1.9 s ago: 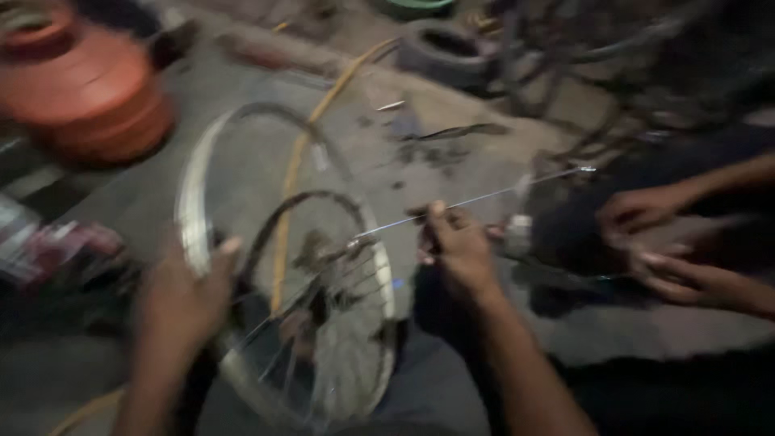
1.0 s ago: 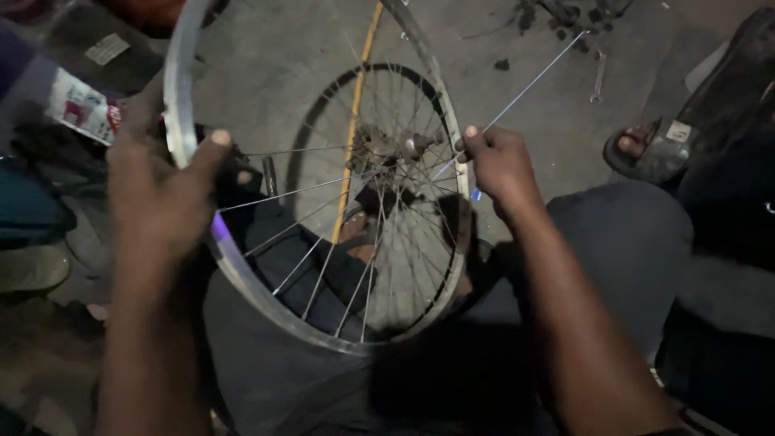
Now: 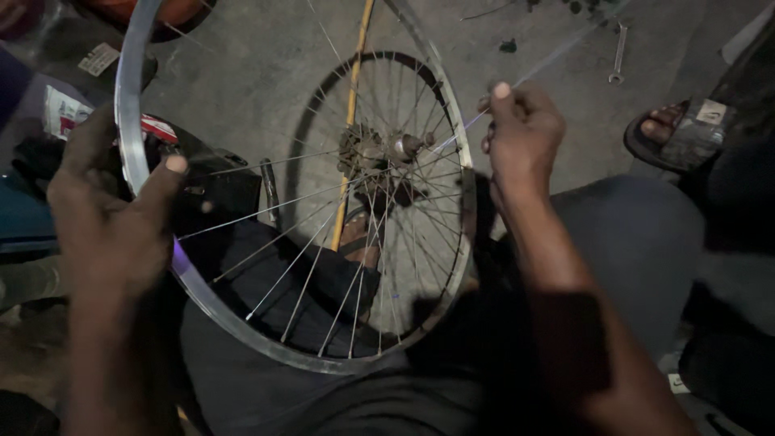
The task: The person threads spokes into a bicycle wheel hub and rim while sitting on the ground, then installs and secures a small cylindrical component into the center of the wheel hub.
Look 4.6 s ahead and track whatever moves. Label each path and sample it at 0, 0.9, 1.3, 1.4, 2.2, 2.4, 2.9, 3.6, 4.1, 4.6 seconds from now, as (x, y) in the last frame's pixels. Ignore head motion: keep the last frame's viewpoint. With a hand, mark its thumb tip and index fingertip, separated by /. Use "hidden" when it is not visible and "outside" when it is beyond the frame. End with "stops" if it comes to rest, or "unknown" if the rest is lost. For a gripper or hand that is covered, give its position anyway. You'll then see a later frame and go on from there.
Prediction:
bicycle wheel: (317, 151) (328, 144) (359, 153) (363, 142) (360, 168) (358, 167) (397, 143) (354, 144) (343, 149) (344, 145)
thin metal spoke: (509, 91) (514, 125) (500, 132) (506, 129) (495, 112) (507, 113) (500, 128) (496, 90) (482, 93) (442, 110)
left hand: (185, 160)/(133, 106) (193, 155)/(146, 102) (289, 303)/(217, 264) (261, 295)/(201, 245) (210, 113)/(176, 106) (173, 97)/(184, 112) (363, 2)/(404, 51) (360, 184)/(380, 160) (362, 177)/(380, 169) (377, 178)/(387, 160)
right hand: (491, 93)/(483, 102) (463, 121)/(471, 133) (505, 121)/(505, 130) (508, 122)/(507, 128) (464, 116)/(467, 133) (478, 115)/(476, 129) (514, 111)/(512, 118) (465, 101)/(466, 119) (506, 63)/(488, 78) (456, 89)/(451, 103)

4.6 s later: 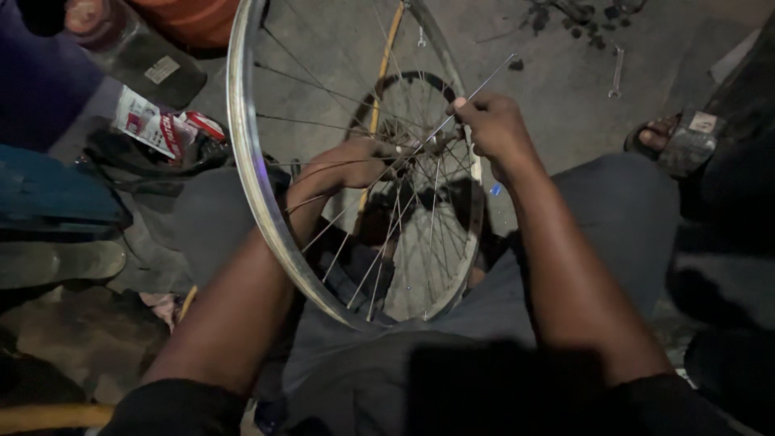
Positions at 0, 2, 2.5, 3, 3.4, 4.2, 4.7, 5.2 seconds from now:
bicycle wheel: (366, 148) (408, 142) (411, 153) (435, 145) (404, 155) (407, 144) (416, 158) (426, 152)
left hand: (393, 176)/(401, 162) (437, 146)/(440, 136) (389, 176)/(394, 175) (419, 246)/(404, 234) (376, 256)/(389, 265) (370, 254)/(331, 211) (409, 233)/(354, 165) (427, 192)/(413, 144)
right hand: (459, 101)/(455, 112) outside outside (477, 87)/(496, 73) (403, 269)/(401, 235) (447, 181)/(457, 191) (405, 185)/(418, 191) (428, 169)/(427, 177)

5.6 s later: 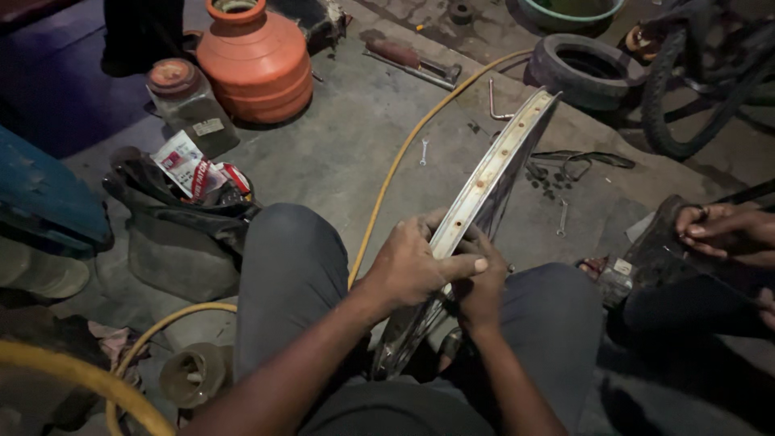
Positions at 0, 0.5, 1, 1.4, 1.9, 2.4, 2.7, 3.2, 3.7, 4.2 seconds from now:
bicycle wheel: (470, 230) (466, 227) (500, 251) (522, 243) (527, 242) (521, 242) (519, 242) (520, 241) (517, 241) (509, 242)
small spoke nipple: hidden hidden hidden hidden (647, 267) (616, 282) (621, 284) (626, 289) (616, 285) (541, 243)
left hand: (479, 265)/(469, 232) (470, 274)/(476, 226) (503, 256)/(517, 252) (548, 255)/(556, 263) (551, 254)/(558, 268) (550, 256)/(561, 262) (548, 249)/(560, 257) (546, 254)/(555, 259) (548, 248)/(562, 249) (544, 247)/(563, 243)
right hand: (454, 252)/(459, 221) (647, 274)/(665, 265) (712, 277)/(715, 241) (762, 270)/(770, 271) (650, 280)/(659, 266) (623, 290)/(635, 276) (627, 294)/(639, 281) (632, 298)/(645, 289) (620, 293)/(634, 281) (545, 247)/(557, 234)

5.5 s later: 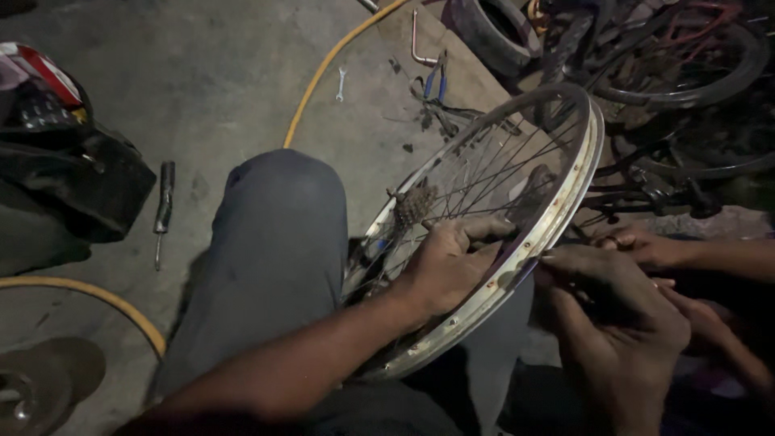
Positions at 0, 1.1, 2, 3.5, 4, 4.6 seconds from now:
bicycle wheel: (472, 230) (476, 232) (475, 238) (505, 236) (481, 205) (444, 203)
round metal spoke wrench: hidden hidden (598, 260) (561, 309) (472, 260) (427, 235)
left hand: (515, 247)/(528, 241) (526, 254)/(533, 250) (512, 264)/(534, 253) (514, 243)/(506, 248) (443, 222)/(415, 207) (421, 239)/(430, 215)
right hand: (548, 278)/(560, 249) (567, 258)/(586, 250) (560, 266)/(574, 229) (533, 276)/(550, 258) (455, 248)/(449, 228) (403, 213)/(394, 215)

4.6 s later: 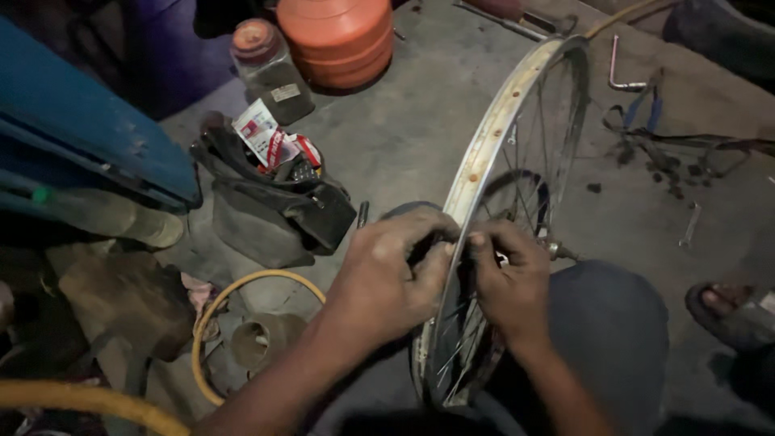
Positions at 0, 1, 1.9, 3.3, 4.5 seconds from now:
bicycle wheel: (499, 224) (486, 227) (524, 225) (522, 223) (518, 234)
round metal spoke wrench: (501, 258) (498, 262) (565, 250) (509, 245) (442, 244)
left hand: (446, 251)/(451, 230) (433, 244)/(438, 221) (432, 233)/(443, 210) (418, 242)/(426, 211) (413, 229)/(415, 205)
right hand: (472, 234)/(469, 236) (473, 234)/(469, 242) (527, 240)/(563, 221) (473, 271)/(514, 227) (434, 269)/(436, 219)

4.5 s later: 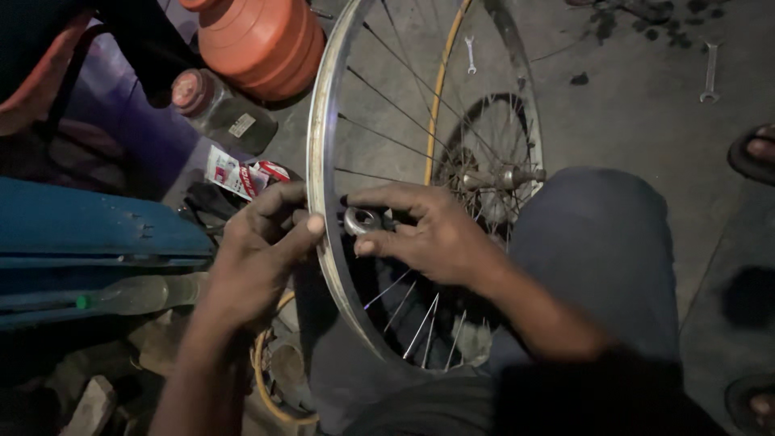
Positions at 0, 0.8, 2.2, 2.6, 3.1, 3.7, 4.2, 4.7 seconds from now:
bicycle wheel: (434, 179) (409, 179) (369, 198) (370, 194) (359, 190) (370, 195) (371, 205) (370, 195)
round metal spoke wrench: (361, 222) hidden (354, 203) (355, 196) (361, 191) (371, 203) (366, 202) (362, 194)
left hand: (321, 220)/(324, 196) (353, 238)/(338, 224) (333, 226)/(307, 203) (335, 221)/(309, 199) (343, 219)/(311, 198) (343, 232)/(311, 207) (343, 234)/(312, 206) (347, 225)/(317, 204)
right hand: (359, 248)/(348, 200) (370, 232)/(363, 200) (362, 213)/(362, 190) (366, 213)/(357, 187) (371, 206)/(369, 179) (377, 219)/(363, 183) (377, 217)/(364, 193) (368, 218)/(369, 189)

